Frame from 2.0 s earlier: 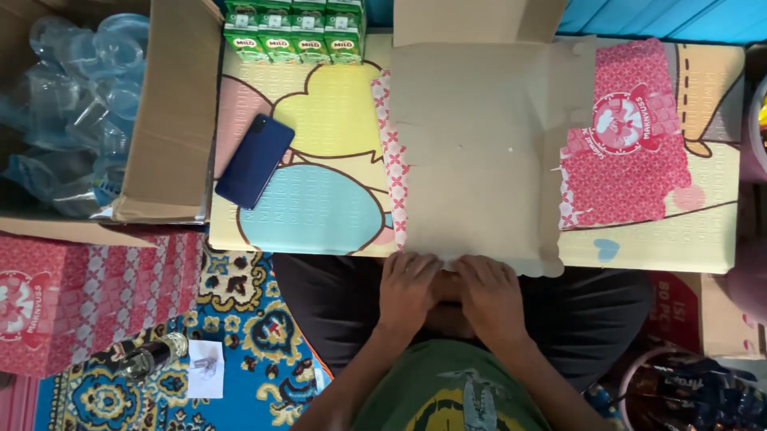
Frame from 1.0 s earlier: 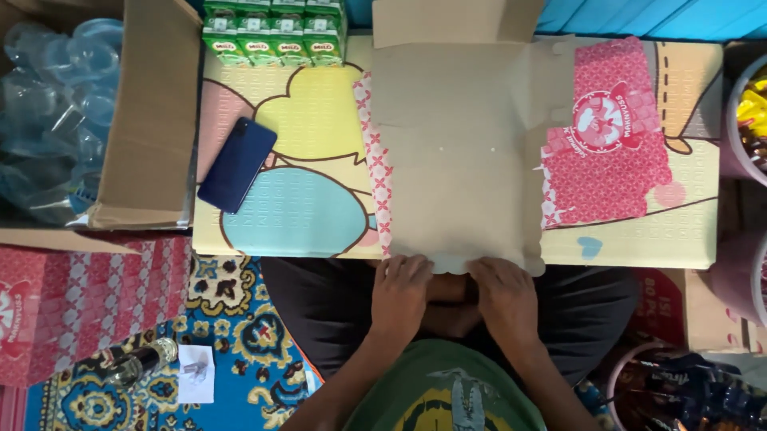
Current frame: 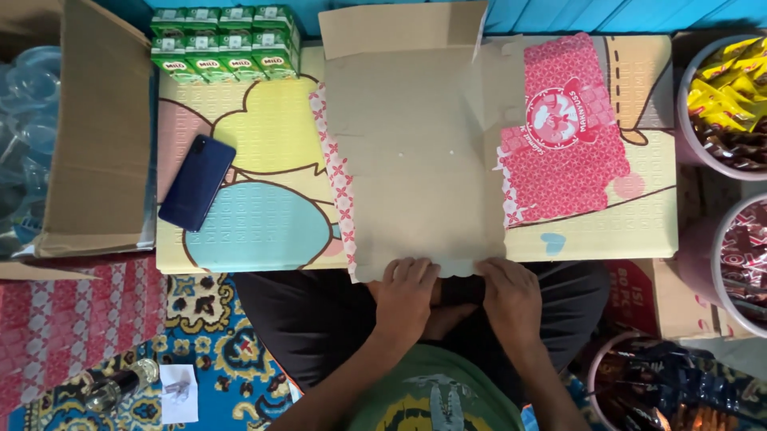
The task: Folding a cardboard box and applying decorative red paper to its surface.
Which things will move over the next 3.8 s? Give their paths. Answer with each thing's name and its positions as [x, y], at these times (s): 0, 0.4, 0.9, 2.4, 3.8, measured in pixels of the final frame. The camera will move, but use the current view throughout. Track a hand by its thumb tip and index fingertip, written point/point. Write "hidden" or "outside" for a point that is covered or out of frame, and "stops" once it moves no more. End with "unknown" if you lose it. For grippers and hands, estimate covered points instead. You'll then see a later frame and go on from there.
left hand: [427, 279]/[439, 268] [433, 288]/[436, 271] [417, 274]/[426, 268] [375, 278]/[383, 271] [393, 277]/[401, 266]
right hand: [483, 269]/[479, 262] [470, 282]/[467, 268] [447, 273]/[444, 266] [404, 278]/[397, 268] [427, 275]/[417, 265]

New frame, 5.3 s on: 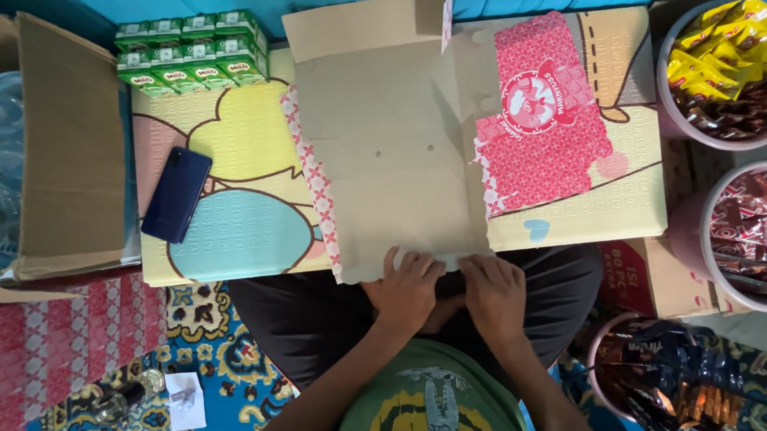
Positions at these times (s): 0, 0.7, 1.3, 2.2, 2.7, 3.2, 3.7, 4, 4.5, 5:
flat cardboard box blank with red printed side: [401, 144] [387, 143] [383, 144] [381, 143] [377, 144] stops
left hand: [440, 265]/[438, 271] [406, 267]/[414, 266] [385, 275]/[393, 268] [359, 279]/[367, 270] [350, 284]/[354, 269] [346, 284]/[349, 266] [337, 278]/[339, 247] [343, 278]/[339, 246] stops
right hand: [464, 266]/[459, 262] [431, 266]/[423, 262] [409, 269]/[406, 265] [388, 277]/[386, 264] [379, 275]/[371, 268] [362, 274]/[357, 268] [352, 273]/[345, 267] [353, 272]/[342, 269] [357, 270]/[354, 265] [378, 266]/[369, 263]

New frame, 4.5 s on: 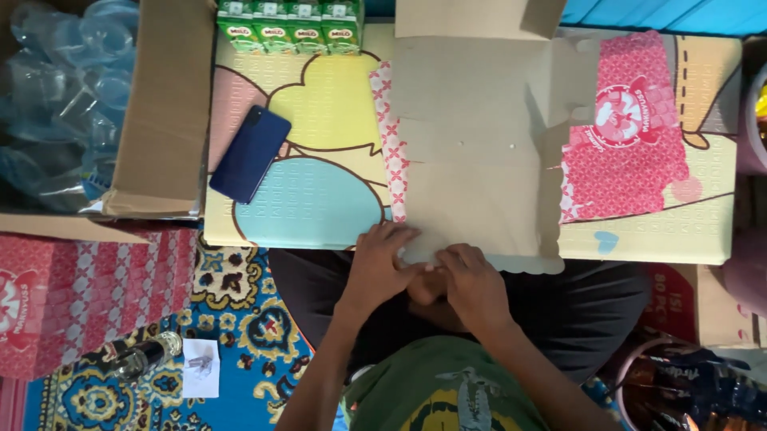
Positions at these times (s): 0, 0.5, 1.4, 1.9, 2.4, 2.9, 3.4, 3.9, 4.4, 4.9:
left hand: [426, 270]/[421, 235] [425, 271]/[425, 232] [441, 274]/[430, 231] [445, 271]/[431, 231] [445, 270]/[431, 231] [445, 269]/[426, 232] [436, 271]/[421, 232] [429, 271]/[414, 232] stops
right hand: [442, 265]/[440, 259] [463, 263]/[453, 259] [511, 273]/[507, 267] [540, 268]/[538, 262] [523, 274]/[526, 270] [500, 269]/[503, 266] [465, 270]/[470, 262] [447, 269]/[445, 260] [437, 269]/[426, 261] [440, 276]/[438, 260]

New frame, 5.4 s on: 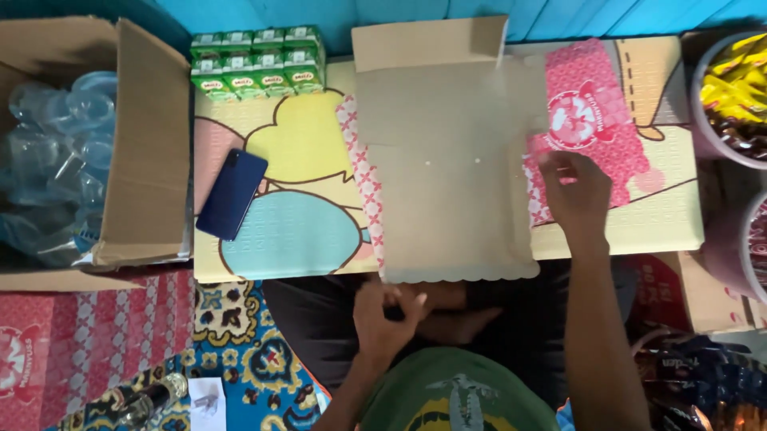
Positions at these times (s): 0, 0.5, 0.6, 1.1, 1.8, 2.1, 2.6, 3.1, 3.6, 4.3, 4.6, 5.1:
flat cardboard box blank with red printed side: [451, 156] [458, 159] [470, 163] [529, 201] [520, 185] [519, 177] [522, 182] stops
left hand: [419, 297]/[398, 300] [451, 286]/[454, 289] [451, 285]/[455, 286] [430, 264]/[417, 241] [386, 190]/[385, 165] [395, 175]/[384, 143] [450, 168]/[414, 138] [449, 173]/[410, 140] [446, 174]/[408, 146] [454, 191]/[415, 159] [448, 191]/[407, 165] [432, 192]/[397, 167]
right hand: [545, 164]/[551, 158] [530, 162]/[537, 166] [544, 173]/[553, 179] [551, 269]/[556, 301] [425, 149]/[416, 121] [415, 176]/[404, 137] [417, 182]/[408, 140] [422, 184]/[408, 138] [422, 183]/[412, 141] [426, 197]/[421, 154] [425, 195]/[418, 152] [420, 194]/[414, 154]

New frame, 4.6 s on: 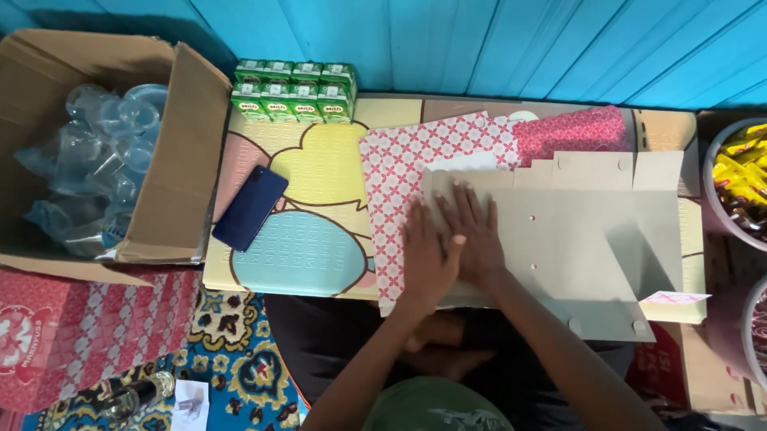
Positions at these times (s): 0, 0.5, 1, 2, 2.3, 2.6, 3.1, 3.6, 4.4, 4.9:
left hand: [465, 236]/[427, 205] [450, 234]/[417, 206] [462, 259]/[426, 223] [486, 269]/[442, 222] [485, 269]/[439, 222] [470, 265]/[423, 221] [473, 261]/[427, 220] [471, 263]/[423, 219] [443, 281]/[440, 247] [460, 282]/[450, 246]
right hand: [440, 236]/[438, 194] [435, 235]/[435, 195] [437, 239]/[438, 204] [439, 269]/[439, 220] [437, 265]/[439, 218] [441, 255]/[438, 214] [442, 262]/[438, 226] [439, 262]/[441, 225] [445, 280]/[442, 249] [443, 284]/[442, 252]

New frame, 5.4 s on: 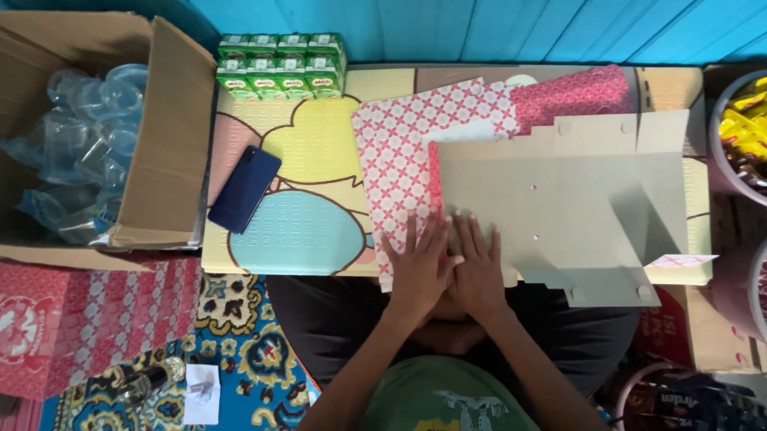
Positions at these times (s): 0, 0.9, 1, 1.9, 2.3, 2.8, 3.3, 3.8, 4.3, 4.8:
left hand: [464, 259]/[449, 219] [451, 265]/[441, 224] [454, 267]/[444, 224] [450, 264]/[437, 224] [448, 242]/[430, 201] [468, 187]/[439, 150] [485, 202]/[448, 161] [487, 213]/[452, 166] [466, 214]/[427, 171] [493, 219]/[455, 172]
right hand: [445, 260]/[442, 226] [444, 266]/[440, 228] [447, 267]/[440, 230] [446, 268]/[438, 230] [444, 183]/[442, 150] [446, 184]/[438, 147] [446, 190]/[437, 153] stops

